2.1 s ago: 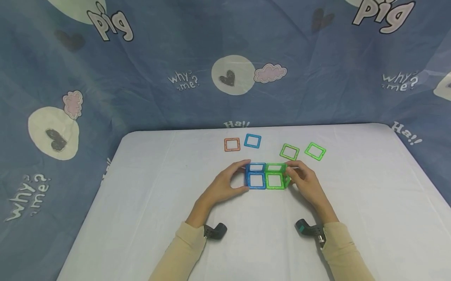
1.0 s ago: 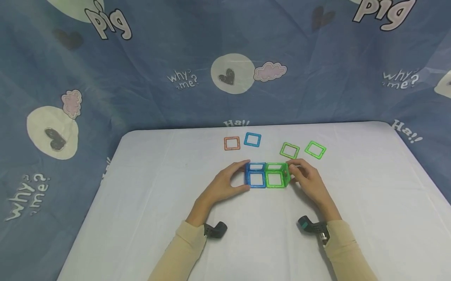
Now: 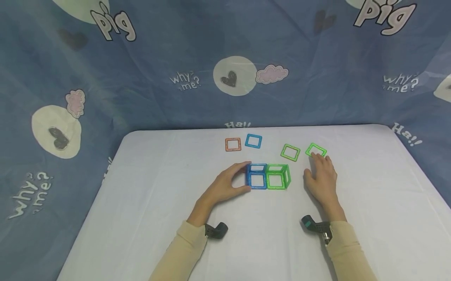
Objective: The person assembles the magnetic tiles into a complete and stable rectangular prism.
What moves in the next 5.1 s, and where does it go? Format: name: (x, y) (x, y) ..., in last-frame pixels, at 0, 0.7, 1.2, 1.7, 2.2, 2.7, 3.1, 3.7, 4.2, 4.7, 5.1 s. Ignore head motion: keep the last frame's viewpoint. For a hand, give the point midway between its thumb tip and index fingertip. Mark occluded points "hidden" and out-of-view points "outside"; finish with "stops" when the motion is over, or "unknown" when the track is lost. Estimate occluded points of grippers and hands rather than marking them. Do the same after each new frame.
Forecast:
green square magnetic tile: (316, 151) (315, 158) (315, 162) (314, 162) (314, 163) (314, 159) (313, 156) (303, 160) (291, 164) (280, 168) (274, 171)
right hand: (303, 161) (304, 163) (304, 166) (304, 165) (309, 158) (315, 154) (314, 151) (302, 152) (290, 156) (279, 161) (271, 166)

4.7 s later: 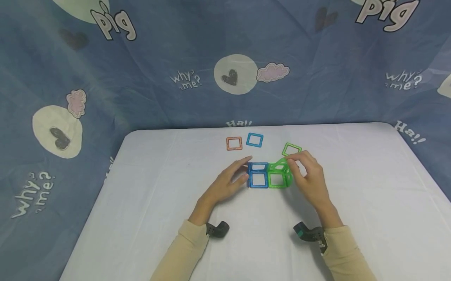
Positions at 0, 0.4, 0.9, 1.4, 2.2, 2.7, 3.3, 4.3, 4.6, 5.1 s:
green square magnetic tile: (281, 167) (275, 170) (269, 174) (263, 179) (261, 183) (259, 182) (259, 184) stops
right hand: (280, 160) (271, 165) (263, 170) (256, 175) (250, 180) (249, 182) (249, 181) (251, 178) (254, 176) (264, 169)

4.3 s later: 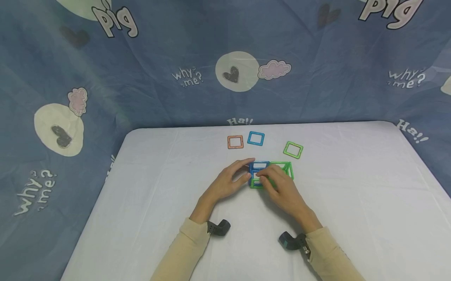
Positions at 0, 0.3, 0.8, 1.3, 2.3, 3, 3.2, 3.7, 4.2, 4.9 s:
green and red two-sided magnetic tile: (293, 150) (293, 150) (293, 150) (293, 150) (294, 151) (299, 157) (299, 159) (299, 163) (305, 159) (305, 162)
right hand: (252, 177) (255, 174) (266, 168) (289, 157) (288, 164) (289, 165) (289, 166) (289, 167) (298, 160) (306, 157)

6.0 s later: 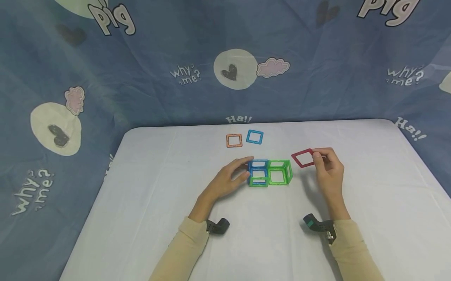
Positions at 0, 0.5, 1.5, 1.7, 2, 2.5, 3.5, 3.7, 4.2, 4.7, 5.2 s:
green and red two-sided magnetic tile: (304, 158) (297, 163) (285, 174) (284, 175) (282, 177) (282, 179) (281, 181) stops
right hand: (306, 153) (297, 156) (280, 169) (279, 171) (277, 173) (275, 174) (273, 176) stops

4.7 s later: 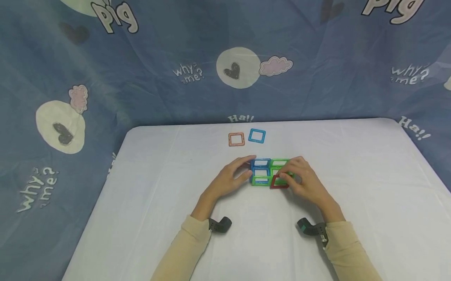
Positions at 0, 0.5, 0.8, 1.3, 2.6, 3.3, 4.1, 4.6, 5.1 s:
left hand: (247, 164) (247, 164) (247, 164) (246, 164) (246, 164) (240, 154) (231, 138) (232, 141) (233, 145)
right hand: (272, 176) (272, 177) (272, 176) (272, 169) (280, 179) stops

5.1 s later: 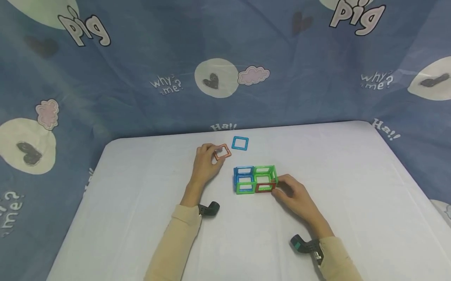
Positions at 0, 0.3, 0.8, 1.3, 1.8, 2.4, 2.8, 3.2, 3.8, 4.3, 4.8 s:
orange square magnetic tile: (222, 152) (223, 148) (230, 146) (237, 150) (242, 151) (249, 156) (253, 158) (257, 164) (262, 171) (264, 174) (265, 173)
left hand: (217, 153) (217, 151) (224, 149) (231, 154) (236, 154) (244, 158) (247, 160) (252, 165) (257, 172) (259, 175) (260, 175)

